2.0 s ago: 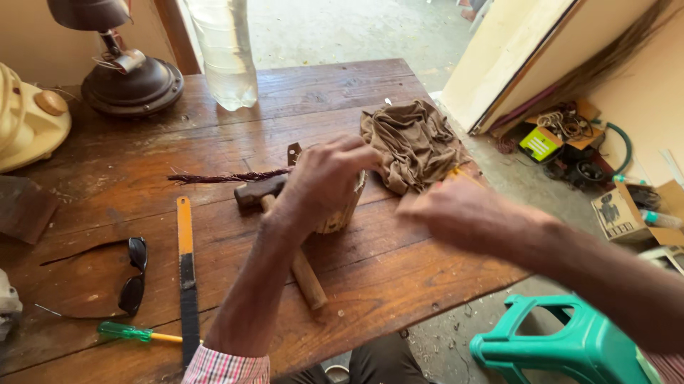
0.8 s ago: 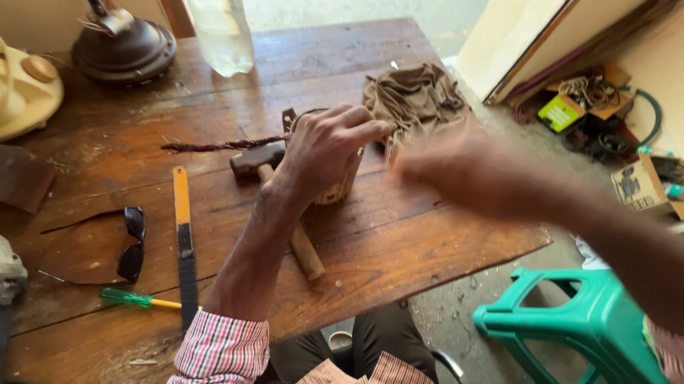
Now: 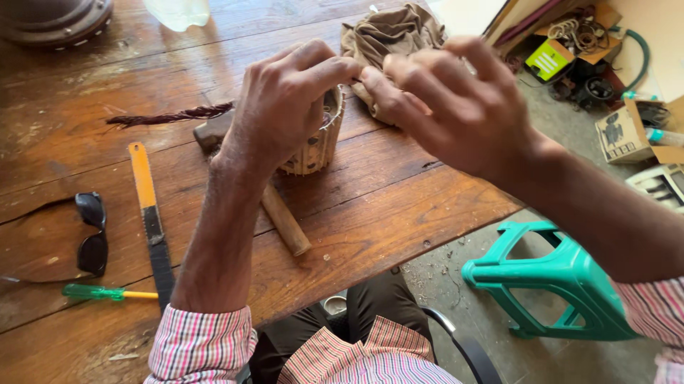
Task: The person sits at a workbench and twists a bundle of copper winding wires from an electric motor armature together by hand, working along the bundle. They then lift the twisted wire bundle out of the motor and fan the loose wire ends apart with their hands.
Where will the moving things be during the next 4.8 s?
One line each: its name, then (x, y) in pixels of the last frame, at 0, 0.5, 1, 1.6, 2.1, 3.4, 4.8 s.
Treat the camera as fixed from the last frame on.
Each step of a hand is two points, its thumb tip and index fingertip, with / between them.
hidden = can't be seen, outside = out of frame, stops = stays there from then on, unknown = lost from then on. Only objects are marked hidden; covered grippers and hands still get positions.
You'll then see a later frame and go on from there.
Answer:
thin copper wire strand: (358, 77) (379, 76) (403, 113) (384, 93) (388, 88) (396, 100) (21, 78)
left hand: (328, 64)/(353, 70) (342, 70)/(356, 73) (337, 66)/(354, 71) (334, 67)/(354, 73) (338, 67)/(354, 75) (346, 91)/(369, 87) (121, 95)/(138, 101)
right hand: (380, 91)/(371, 75) (394, 92)/(393, 79) (403, 96)/(397, 96) (421, 119)/(416, 106) (426, 116)/(430, 98) (432, 116)/(423, 102) (356, 59)/(348, 51)

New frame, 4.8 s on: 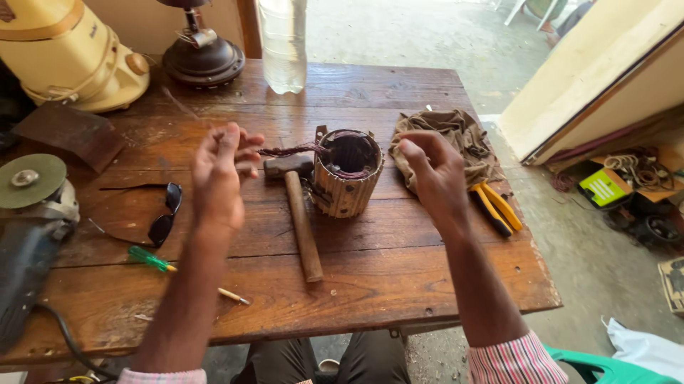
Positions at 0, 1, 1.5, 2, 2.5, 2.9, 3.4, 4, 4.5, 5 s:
twisted copper wire bundle: (280, 153) (263, 147) (263, 146) (251, 142) (253, 153) (263, 161) (266, 169) (267, 165) (265, 182) (257, 154)
thin copper wire strand: (184, 107) (260, 115) (268, 116) hidden hidden hidden hidden (227, 147) (230, 140) (232, 134)
left hand: (235, 130)/(243, 137) (252, 134)/(259, 133) (256, 138)/(255, 134) (268, 143)/(261, 135) (250, 177)/(266, 176) (263, 183)/(256, 179) (249, 175)/(246, 168) (249, 165)/(208, 124) (252, 223)/(255, 194) (277, 186)/(284, 181)
right hand: (407, 144)/(403, 138) (361, 146)/(357, 137) (362, 145)/(358, 136) stops

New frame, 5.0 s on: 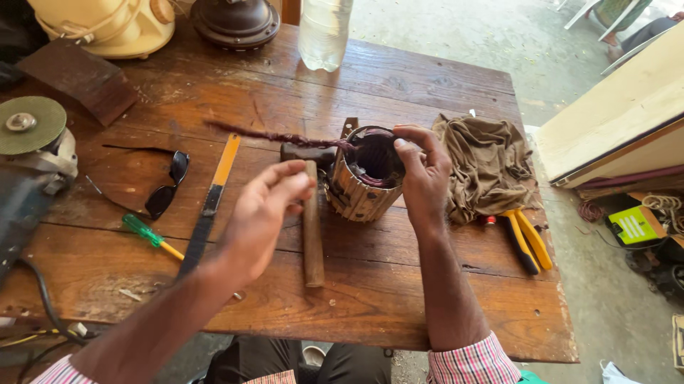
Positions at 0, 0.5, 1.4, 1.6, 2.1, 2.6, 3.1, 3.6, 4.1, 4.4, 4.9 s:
cylindrical motor stator: (367, 175) (371, 178) (370, 182) (368, 181) (371, 180) (376, 179) (374, 177) (376, 173) (395, 169) (394, 170) (397, 178)
twisted copper wire bundle: (280, 137) (259, 119) (378, 70) (397, 56) (358, 55) (394, 64) (399, 60) (418, 67) (454, 76) (469, 69) (455, 75)
thin copper wire strand: (256, 110) (254, 79) (407, 55) (420, 47) (388, 51) (420, 59) (431, 62) (444, 65) (444, 64) (443, 64) (409, 78)
left hand: (296, 177)/(305, 171) (309, 142)/(311, 136) (373, 142)/(383, 145) (381, 131)/(377, 152) (388, 151)/(375, 136) (376, 147)/(367, 121) (379, 154)/(376, 120) (377, 207)/(375, 111) (394, 199)/(373, 123) (401, 200)/(372, 133) (403, 207)/(414, 152)
right hand: (402, 145)/(396, 134) (426, 141)/(420, 132) (414, 140)/(409, 127) (413, 140)/(409, 127) (411, 141)/(410, 128) (411, 141)/(410, 127) (420, 139)/(409, 129) (403, 149)/(406, 129) (436, 144)/(428, 134) (399, 141)/(407, 139) (418, 151)/(410, 145)

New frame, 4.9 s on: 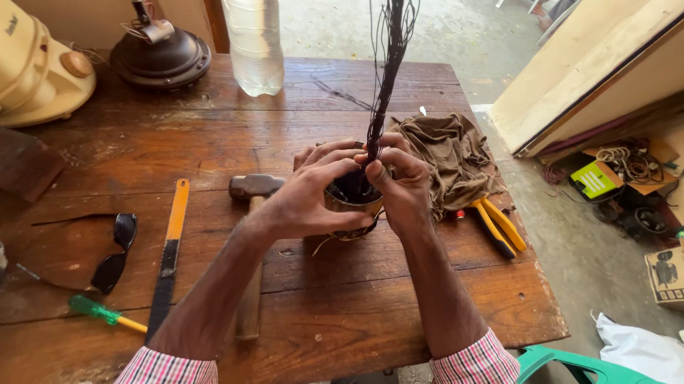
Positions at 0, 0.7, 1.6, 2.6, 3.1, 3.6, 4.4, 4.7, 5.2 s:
twisted copper wire bundle: (387, 85) (429, 101) (402, 89) (379, 164) (313, 161) (375, 110) (348, 105) (331, 83) (368, 107)
thin copper wire strand: (342, 96) (382, 92) (344, 95) (423, 236) hidden hidden hidden hidden (415, 86)
left hand: (367, 222)/(368, 164) (371, 222)/(373, 172) (365, 173)/(369, 126) (389, 187)/(371, 172) (358, 164)/(365, 159) (357, 165)/(352, 148) (346, 163)/(348, 192) (394, 206)/(393, 217) (360, 169)/(333, 134)
right hand: (369, 165)/(361, 159) (375, 180)/(382, 164) (373, 181)/(376, 177) (361, 194)/(361, 173) (358, 210)/(363, 197) (374, 191)/(377, 183) (366, 193)/(368, 180) (364, 186)/(368, 170) (379, 165)/(377, 164)

